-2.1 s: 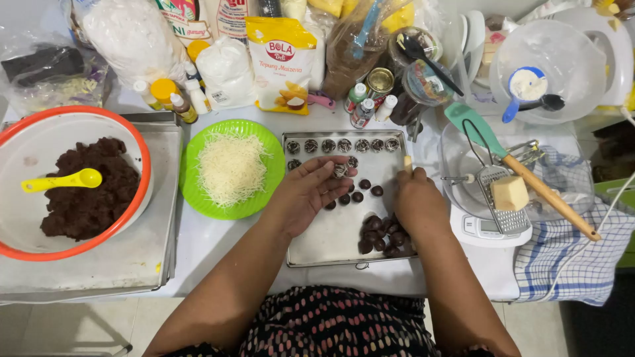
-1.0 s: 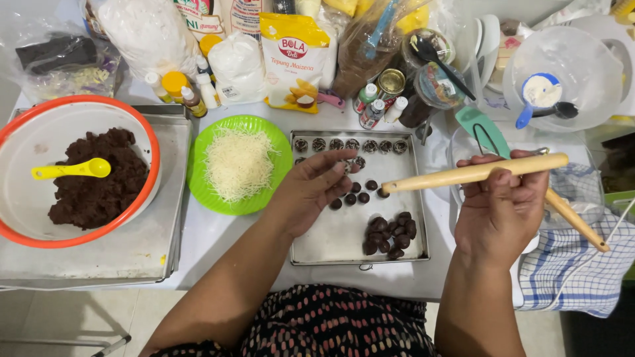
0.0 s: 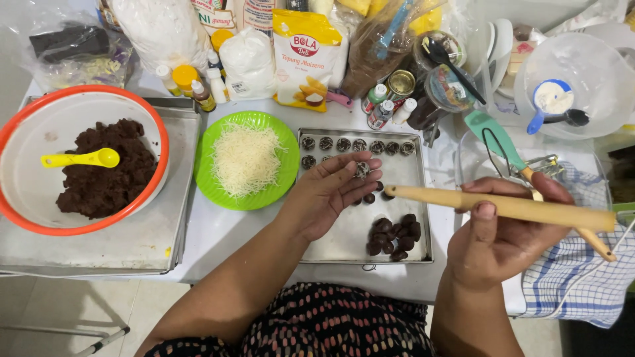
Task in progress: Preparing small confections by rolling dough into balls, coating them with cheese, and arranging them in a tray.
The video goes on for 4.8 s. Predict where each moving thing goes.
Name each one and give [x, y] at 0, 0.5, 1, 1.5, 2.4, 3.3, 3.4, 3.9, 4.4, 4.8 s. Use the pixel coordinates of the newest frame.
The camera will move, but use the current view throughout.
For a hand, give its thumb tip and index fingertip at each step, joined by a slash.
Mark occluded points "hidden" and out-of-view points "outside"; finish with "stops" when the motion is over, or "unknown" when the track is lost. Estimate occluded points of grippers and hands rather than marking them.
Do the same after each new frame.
wooden stick handle: [498, 206] [389, 178] [359, 198] [498, 204] [456, 215] [448, 224] [448, 224] [445, 217] [443, 218] [440, 223]
chocolate dough ball: [362, 170] [371, 178] [356, 184] [340, 191] [345, 199] [350, 200] stops
left hand: [355, 168]/[368, 156] [364, 168]/[370, 155] [337, 139]/[385, 134] [336, 138]/[382, 133] [349, 142]/[400, 143] [351, 139]/[408, 144] stops
right hand: [489, 203]/[541, 186] [371, 187]/[379, 160] [342, 203]/[346, 181] [504, 214]/[496, 172] [427, 209]/[441, 201] [408, 222]/[425, 208] [406, 224]/[420, 209] [403, 224]/[420, 186] [383, 222]/[409, 202] [391, 224]/[404, 204]

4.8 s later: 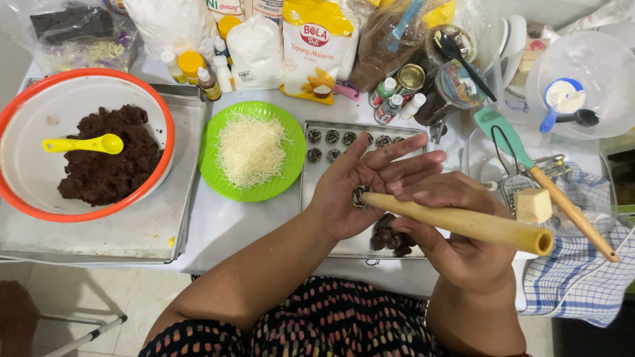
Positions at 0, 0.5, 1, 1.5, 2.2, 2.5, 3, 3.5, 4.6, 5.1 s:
wooden stick handle: [456, 220] [454, 224] [515, 216] [393, 195] [432, 182] [398, 205] [375, 200] [386, 198] [404, 201] [372, 203]
chocolate dough ball: [362, 197] [359, 196] [359, 193] [361, 196] [355, 190] [355, 189] [357, 186] [354, 190] [352, 197] [342, 196]
left hand: [364, 133]/[424, 142] [361, 132]/[422, 139] [354, 128]/[419, 134] [349, 132]/[414, 125] [336, 124]/[402, 112] [329, 122]/[397, 106] [339, 127]/[401, 115] [338, 126]/[400, 114] [324, 129]/[393, 113] [326, 129]/[381, 110]
right hand: [405, 220]/[419, 201] [410, 221]/[421, 204] [536, 230]/[586, 198] [371, 198]/[374, 176] [397, 183]/[398, 182] [365, 208]/[375, 189] [365, 197]/[363, 188] [359, 205]/[369, 184] [375, 203]/[378, 172] [356, 208]/[355, 180]

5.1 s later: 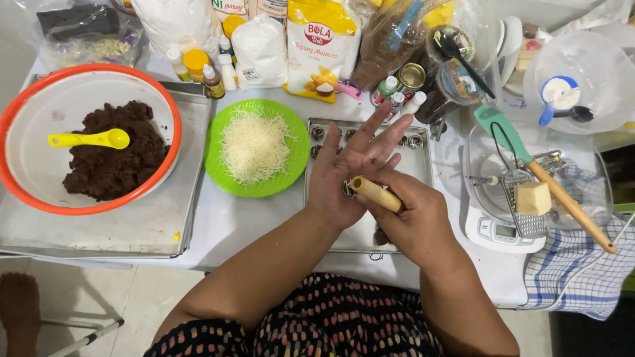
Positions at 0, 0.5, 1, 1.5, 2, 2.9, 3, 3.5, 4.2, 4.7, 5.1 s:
wooden stick handle: [379, 195] [392, 170] [406, 138] [395, 138] [402, 139] [422, 138] [424, 131] [443, 135] [436, 139] stops
chocolate dough ball: [350, 187] [358, 182] [397, 156] stops
chocolate dough ball: hidden hidden [351, 192] [351, 192] [351, 192] [351, 192] [351, 192] [351, 192] [267, 137] stops
left hand: [334, 122]/[388, 104] [340, 128]/[385, 114] [297, 113]/[334, 95] [286, 111]/[326, 93] [284, 110]/[324, 93] [360, 167]/[367, 159] [358, 173]/[365, 170] [355, 200]/[351, 189] [268, 146]/[257, 132] [255, 148]/[252, 145] [274, 147]/[273, 134]
right hand: [363, 200]/[362, 173] [366, 186]/[365, 172] [404, 156]/[409, 146] [396, 155]/[397, 147] [403, 157]/[403, 153] [403, 138]/[409, 130] [403, 133]/[409, 123] [422, 129]/[424, 116] [418, 132]/[421, 123] stops

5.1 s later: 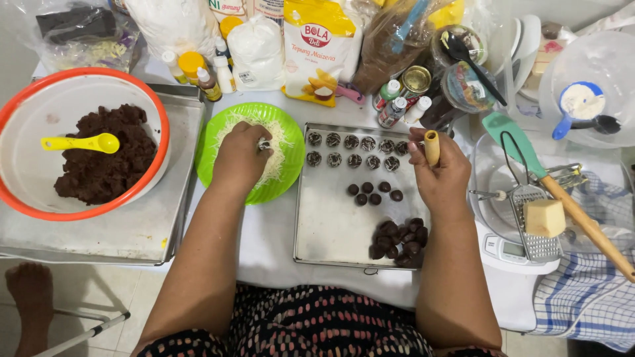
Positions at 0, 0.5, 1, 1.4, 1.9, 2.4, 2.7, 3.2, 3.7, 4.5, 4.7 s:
chocolate dough ball: [263, 145] [260, 143] [263, 142] [253, 141] [258, 140] [254, 133] [258, 135] [262, 139] [262, 145] [257, 129] [258, 128]
left hand: [269, 152]/[268, 139] [268, 148]/[264, 134] [251, 135]/[250, 127] [267, 141]/[267, 132] [269, 143]/[267, 132] [263, 139]/[259, 120] [267, 138]/[266, 121] [263, 135]/[265, 123] [269, 150]/[267, 135] [256, 123]/[256, 114] [248, 119]/[252, 110]

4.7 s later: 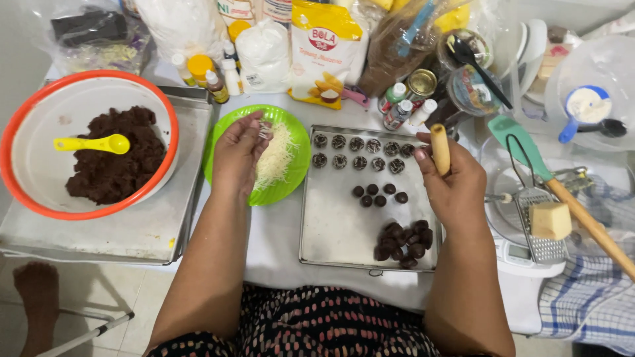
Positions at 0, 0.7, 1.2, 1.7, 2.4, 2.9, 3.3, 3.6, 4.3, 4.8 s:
wooden stick handle: [440, 152] [440, 201] [439, 218] [439, 208] stops
chocolate dough ball: [265, 131] [248, 125] [240, 128] [249, 131] [248, 130] [246, 131] [247, 133] [247, 130] [257, 133] [253, 134]
left hand: [256, 122]/[259, 113] [242, 121]/[245, 112] [247, 122]/[246, 112] [245, 127]/[254, 116] [256, 128]/[253, 116] [250, 131]/[250, 116] [253, 133]/[252, 118] [252, 130]/[251, 116] [255, 130]/[260, 119] [260, 128]/[263, 123]
right hand: [423, 151]/[424, 139] [439, 236]/[436, 210] [434, 235]/[434, 211] [354, 185]/[345, 168] [366, 238]/[363, 232] [356, 274]/[345, 265] [358, 271]/[345, 257] [369, 237]/[360, 223] [432, 132]/[435, 117] [456, 144]/[454, 128]

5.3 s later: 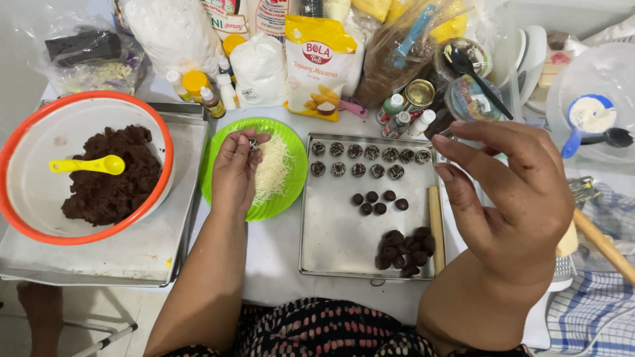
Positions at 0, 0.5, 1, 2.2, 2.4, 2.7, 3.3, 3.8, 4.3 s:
chocolate dough ball: [252, 145] [259, 142] [258, 141] [258, 140] [259, 142] [256, 142] [333, 156] [384, 158] hidden
left hand: [245, 137]/[252, 133] [250, 137]/[253, 133] [252, 139]/[253, 124] [259, 142]/[256, 131] [251, 137]/[255, 127] [246, 136]/[250, 127] [336, 158]/[323, 130] [345, 120]/[388, 123] [315, 122]/[368, 114]
right hand: [448, 158]/[442, 143] [439, 159]/[437, 141] [441, 163]/[439, 145] [434, 161]/[431, 143] [435, 162]/[429, 146] [421, 169]/[416, 146] [339, 185]/[341, 146] [373, 169]/[388, 145] [325, 194]/[321, 158]

